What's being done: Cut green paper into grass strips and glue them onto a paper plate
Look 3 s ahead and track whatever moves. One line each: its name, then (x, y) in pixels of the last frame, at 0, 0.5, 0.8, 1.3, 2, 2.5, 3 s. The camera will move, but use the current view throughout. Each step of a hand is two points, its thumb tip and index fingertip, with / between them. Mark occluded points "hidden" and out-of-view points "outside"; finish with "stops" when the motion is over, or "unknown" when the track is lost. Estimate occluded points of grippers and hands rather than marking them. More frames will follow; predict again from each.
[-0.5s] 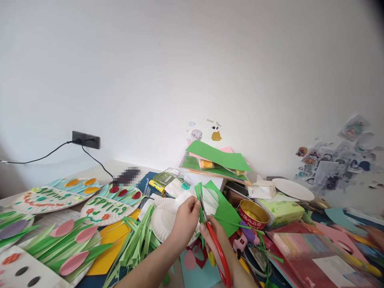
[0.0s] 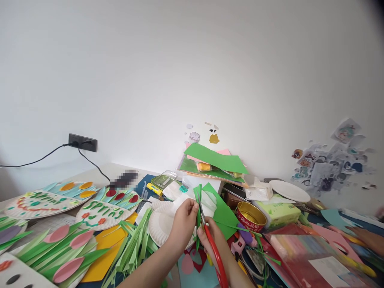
red and yellow scissors: (210, 239) (207, 237) (206, 231) (234, 222) (230, 225) stops
bunch of green paper grass strips: (198, 207) (196, 206) (182, 199) (210, 228) (210, 225) (208, 231) (192, 201)
left hand: (199, 202)/(197, 210) (195, 200)/(193, 209) (185, 184)/(184, 195) (218, 218)/(211, 226) (211, 222)/(213, 230) (215, 229)/(209, 231) (199, 197)/(193, 203)
right hand: (196, 227)/(197, 226) (194, 230)/(196, 225) (195, 232)/(200, 226) (221, 216)/(222, 201) (216, 219)/(223, 204) (217, 219)/(221, 204) (216, 221)/(216, 213)

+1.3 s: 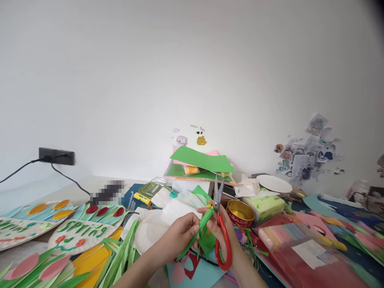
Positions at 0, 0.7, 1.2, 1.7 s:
bunch of green paper grass strips: (197, 233) (199, 230) (197, 236) (178, 208)
left hand: (204, 222)/(198, 231) (199, 226)/(201, 234) (203, 233)/(198, 236) (185, 202)/(180, 209)
right hand: (207, 219)/(209, 204) (204, 223)/(211, 207) (205, 222)/(209, 206) (203, 225)/(204, 216)

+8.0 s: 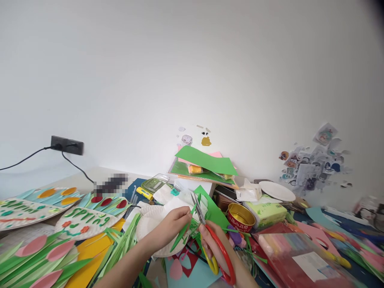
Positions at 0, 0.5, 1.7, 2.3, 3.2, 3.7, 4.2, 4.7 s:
bunch of green paper grass strips: (182, 230) (181, 226) (197, 225) (199, 238) (202, 230) (204, 231) (201, 227) (199, 223)
left hand: (194, 213)/(186, 225) (186, 213)/(181, 221) (203, 216)/(199, 231) (211, 227)/(208, 249) (207, 221)/(204, 236) (208, 231)/(209, 240) (206, 226)/(200, 237) (206, 220)/(201, 232)

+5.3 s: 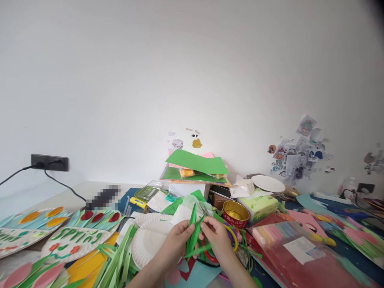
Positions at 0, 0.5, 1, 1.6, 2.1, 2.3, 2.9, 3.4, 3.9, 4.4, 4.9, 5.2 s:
bunch of green paper grass strips: (194, 232) (185, 228) (182, 225) (191, 227) (189, 226) (190, 225) (194, 229) (195, 231) (193, 230) stops
left hand: (198, 222)/(198, 233) (193, 224)/(188, 231) (192, 220)/(181, 229) (202, 226)/(195, 234) (195, 223)/(193, 232) (197, 223)/(194, 229) (199, 224)/(196, 235) (196, 222)/(195, 236) (199, 223)/(195, 234) (200, 227)/(196, 238) (201, 228)/(193, 237) (201, 227)/(196, 235)
right hand: (200, 222)/(202, 231) outside (191, 287)/(196, 287) (202, 221)/(201, 220) (199, 225)/(199, 216) (196, 227)/(199, 218) (201, 222)/(207, 219) (199, 223)/(199, 228) (200, 223)/(200, 225) (200, 221)/(203, 225) (199, 225)/(202, 228) (201, 224)/(203, 227)

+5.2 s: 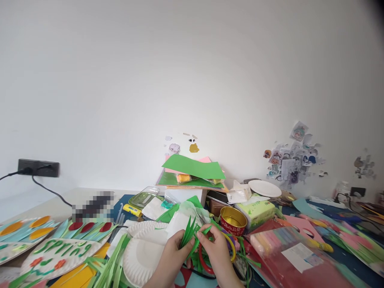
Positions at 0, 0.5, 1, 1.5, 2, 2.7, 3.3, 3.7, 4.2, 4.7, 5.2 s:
bunch of green paper grass strips: (190, 236) (190, 234) (191, 238) (193, 240) (195, 242) (181, 234) (192, 239) (192, 239) (197, 246) (199, 244) (199, 237)
left hand: (198, 235)/(193, 244) (198, 235)/(194, 243) (202, 238)/(194, 248) (202, 242)/(195, 256) (202, 242)/(195, 256) (192, 229)/(185, 240) (198, 235)/(196, 246) (198, 234)/(196, 249) (205, 248)/(200, 261) (206, 246)/(201, 264) (201, 241)/(195, 257)
right hand: (198, 232)/(199, 235) (196, 231)/(198, 236) (198, 233)/(197, 230) (199, 233)/(199, 237) (206, 226)/(203, 231) (207, 223)/(207, 233) (200, 231)/(201, 235) (196, 232)/(203, 245) (201, 229)/(208, 243) (204, 226)/(211, 242) (222, 218)/(220, 232)

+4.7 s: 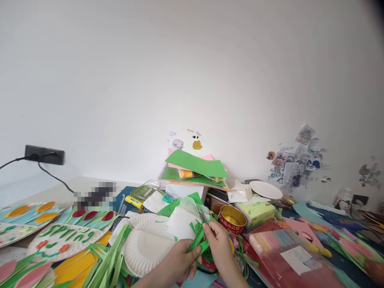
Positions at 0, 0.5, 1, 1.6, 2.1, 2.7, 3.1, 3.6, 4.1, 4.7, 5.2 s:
bunch of green paper grass strips: (199, 239) (199, 233) (192, 237) (192, 239) (190, 241) (182, 232) (185, 231) (191, 233) (191, 235) (190, 237) (188, 233)
left hand: (206, 242)/(200, 259) (201, 237)/(194, 251) (197, 229)/(194, 244) (201, 235)/(194, 248) (203, 240)/(192, 255) (196, 227)/(188, 240) (189, 222)/(188, 236) (196, 228)/(192, 240) (198, 232)/(193, 243) (199, 232)/(195, 240) (194, 234)/(191, 233)
right hand: (205, 222)/(210, 238) (223, 216)/(220, 229) (203, 230)/(208, 245) (202, 228)/(199, 217) (197, 236)/(192, 238) (218, 221)/(216, 218) (195, 246)/(182, 233) (195, 229)/(195, 227) (195, 228)/(202, 236) (199, 226)/(200, 235) (195, 228)/(198, 229)

